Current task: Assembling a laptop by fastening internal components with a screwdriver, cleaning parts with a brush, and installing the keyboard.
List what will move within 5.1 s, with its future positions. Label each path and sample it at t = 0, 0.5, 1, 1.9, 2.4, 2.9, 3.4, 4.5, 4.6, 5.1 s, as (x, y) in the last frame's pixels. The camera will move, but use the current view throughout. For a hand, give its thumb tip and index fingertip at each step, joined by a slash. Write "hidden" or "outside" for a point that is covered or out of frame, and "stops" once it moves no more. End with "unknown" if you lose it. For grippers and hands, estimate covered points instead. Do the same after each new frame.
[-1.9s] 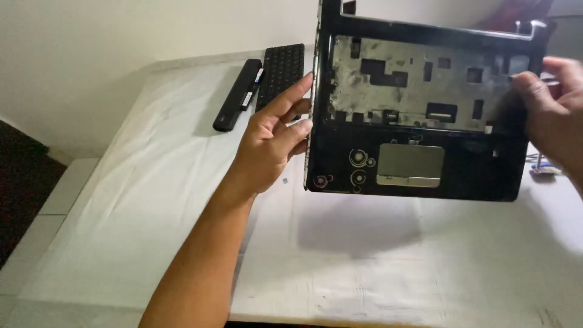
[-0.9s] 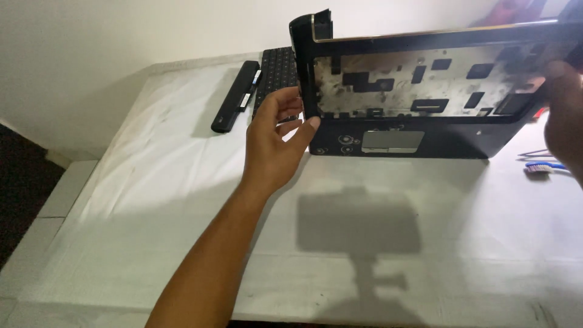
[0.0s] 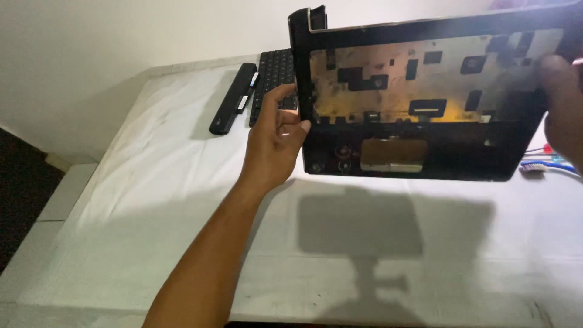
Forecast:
black laptop base: (421, 105) (441, 138) (422, 140) (405, 163) (407, 163) (406, 164) stops
small white ribbon cable: hidden hidden hidden hidden hidden hidden hidden (299, 117) (315, 127) (282, 155)
left hand: (306, 125)/(294, 89) (305, 125)/(318, 119) (301, 125)/(303, 107) (305, 141)/(292, 122) (303, 143)/(295, 146) (305, 144)/(298, 149) (304, 142)/(295, 131) (287, 127)/(285, 131) (302, 134)/(298, 141) (265, 165)/(266, 173)
right hand: (544, 53)/(527, 87) (511, 91)/(499, 92) (505, 84)/(518, 60) (472, 128)/(477, 120) (471, 130)/(484, 137) (473, 127)/(487, 132) (473, 132)/(490, 133) (470, 138)/(485, 141) stops

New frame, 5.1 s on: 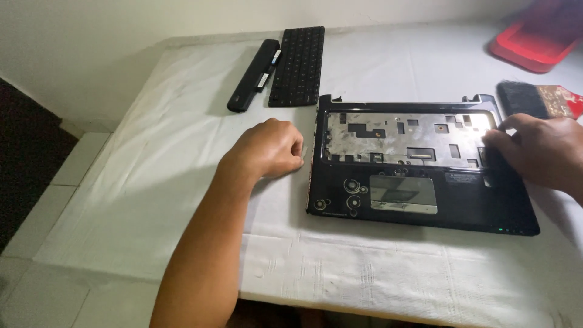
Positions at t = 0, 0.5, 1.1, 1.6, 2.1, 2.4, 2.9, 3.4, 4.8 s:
red and black screwdriver: hidden hidden hidden hidden hidden hidden (454, 133) (473, 122) (405, 189)
small white ribbon cable: (304, 152) (361, 151) (374, 162) (377, 160) (385, 163) (383, 153) (378, 160) (379, 166) (379, 165)
left hand: (290, 161)/(290, 168) (345, 163)/(344, 170) (361, 175)/(363, 176) (363, 173)/(355, 183) (388, 165)/(391, 160) (383, 161)/(387, 151) (369, 172)/(366, 181) (372, 180)/(378, 176) (370, 176)/(374, 175)
right hand: (484, 134)/(503, 135) (466, 131)/(486, 111) (456, 146)/(467, 127) (460, 140)/(465, 122) (395, 171)/(392, 165) (392, 157)/(391, 156) (459, 152)/(431, 102) (446, 136)/(464, 115) (418, 221)/(399, 201)

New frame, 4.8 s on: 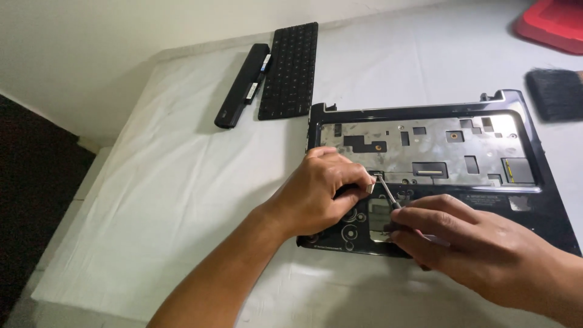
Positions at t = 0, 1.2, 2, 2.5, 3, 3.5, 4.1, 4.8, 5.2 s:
red and black screwdriver: (401, 214) (445, 184) (448, 188) (443, 189) (444, 190) (444, 193) (436, 201) (439, 197) (447, 187)
left hand: (364, 195)/(368, 194) (366, 192)/(371, 189) (371, 198)/(375, 195) (368, 197)/(374, 196) (366, 198)/(367, 197) (369, 193)/(367, 196) (369, 186)/(366, 192) (367, 188)/(365, 192) (370, 188)/(377, 179)
right hand: (417, 253)/(394, 230) (429, 202)/(436, 182) (431, 199)/(437, 180) (429, 200)/(432, 182) (430, 199)/(434, 184) (429, 203)/(434, 186) (425, 210)/(430, 198) (428, 207)/(432, 193) (436, 198)/(439, 184)

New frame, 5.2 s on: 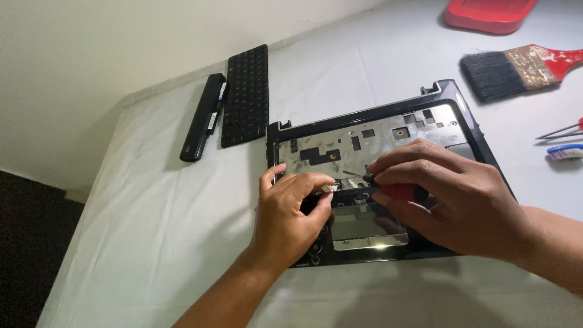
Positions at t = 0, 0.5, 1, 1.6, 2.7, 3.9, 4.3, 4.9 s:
small white ribbon cable: (330, 189) (327, 191) (326, 191) (328, 192) (328, 195) (328, 195) (325, 195) (303, 173)
left hand: (329, 195)/(332, 186) (329, 192)/(329, 193) (328, 192)/(325, 194) (329, 193)/(327, 199) (331, 195)/(330, 200) (331, 194)/(331, 199) (329, 196)/(328, 199) (312, 190)/(330, 182)

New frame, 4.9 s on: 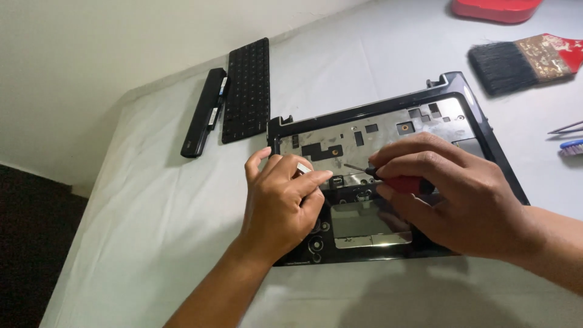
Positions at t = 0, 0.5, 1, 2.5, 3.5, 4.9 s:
small white ribbon cable: (303, 169) (312, 173) (314, 175) (302, 156) (305, 151) (311, 181)
left hand: (313, 187)/(330, 179) (320, 192)/(335, 183) (322, 193)/(335, 186) (336, 178)/(333, 179) (339, 179)/(337, 181) (333, 186)/(328, 184)

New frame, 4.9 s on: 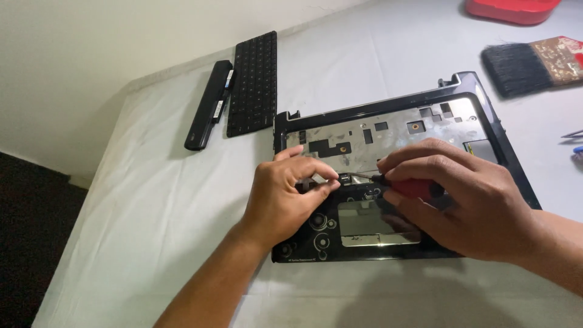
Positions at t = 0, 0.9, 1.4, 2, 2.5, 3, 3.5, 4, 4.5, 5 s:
red and black screwdriver: (394, 183) (376, 205) (368, 210) (368, 205) (372, 205) (371, 204) (378, 198) (464, 87) (447, 108) (557, 75)
small white ribbon cable: (318, 179) (331, 199) (334, 199) (333, 199) (335, 199) (334, 198) (333, 198) (332, 195) (329, 189) (325, 191)
left hand: (340, 185)/(336, 182) (328, 204)/(342, 194) (330, 201)/(343, 196) (331, 201)/(339, 199) (330, 200)/(336, 199) (328, 203)/(334, 202) (328, 200)/(337, 200) (332, 202)/(342, 195) (330, 197)/(344, 188) (328, 199)/(341, 188)
right hand: (389, 197)/(390, 178) (386, 241)/(376, 226) (387, 247)/(373, 230) (398, 240)/(368, 227) (399, 244)/(365, 224) (398, 244)/(368, 220) (396, 237)/(382, 216) (468, 106)/(479, 79) (451, 126)/(454, 101) (537, 90)/(551, 67)

